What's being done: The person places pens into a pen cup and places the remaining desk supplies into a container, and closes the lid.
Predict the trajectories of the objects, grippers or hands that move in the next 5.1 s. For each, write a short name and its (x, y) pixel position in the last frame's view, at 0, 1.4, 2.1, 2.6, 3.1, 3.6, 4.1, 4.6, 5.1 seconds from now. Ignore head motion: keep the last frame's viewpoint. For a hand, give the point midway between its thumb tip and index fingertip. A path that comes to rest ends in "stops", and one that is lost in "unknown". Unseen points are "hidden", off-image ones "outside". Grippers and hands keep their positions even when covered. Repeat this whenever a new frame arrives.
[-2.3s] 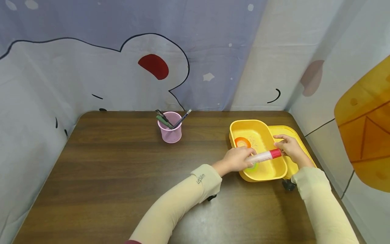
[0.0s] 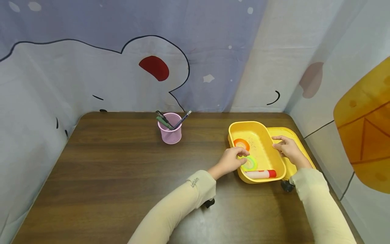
left hand: (245, 156) (232, 147) stops
right hand: (269, 141) (269, 141) (275, 142) (290, 145) (300, 149) (302, 152) (304, 154) (304, 155) unknown

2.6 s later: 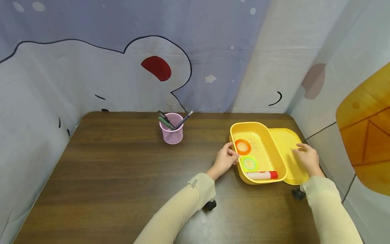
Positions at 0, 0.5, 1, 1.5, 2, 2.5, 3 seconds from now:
right hand: (292, 146) (302, 151) (304, 153) (306, 155) (306, 156) unknown

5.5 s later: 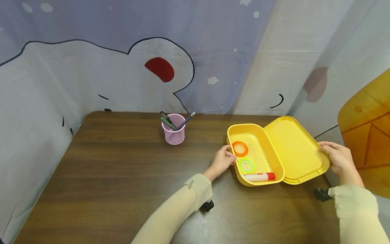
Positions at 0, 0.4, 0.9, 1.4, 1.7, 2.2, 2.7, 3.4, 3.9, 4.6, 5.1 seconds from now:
yellow hinged container lid: (296, 150) (294, 147) (290, 142) (288, 141) (286, 140) (282, 140) (274, 140) (264, 143) (262, 148) (259, 151) (257, 152)
right hand: (313, 145) (311, 141) (307, 136) (301, 134) (297, 135) (290, 135) (275, 141) (255, 149) (246, 155) (237, 159) (234, 163)

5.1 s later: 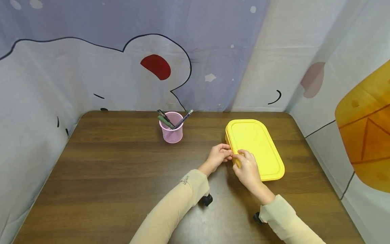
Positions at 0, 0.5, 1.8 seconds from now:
right hand: (232, 160) (239, 156) (264, 145)

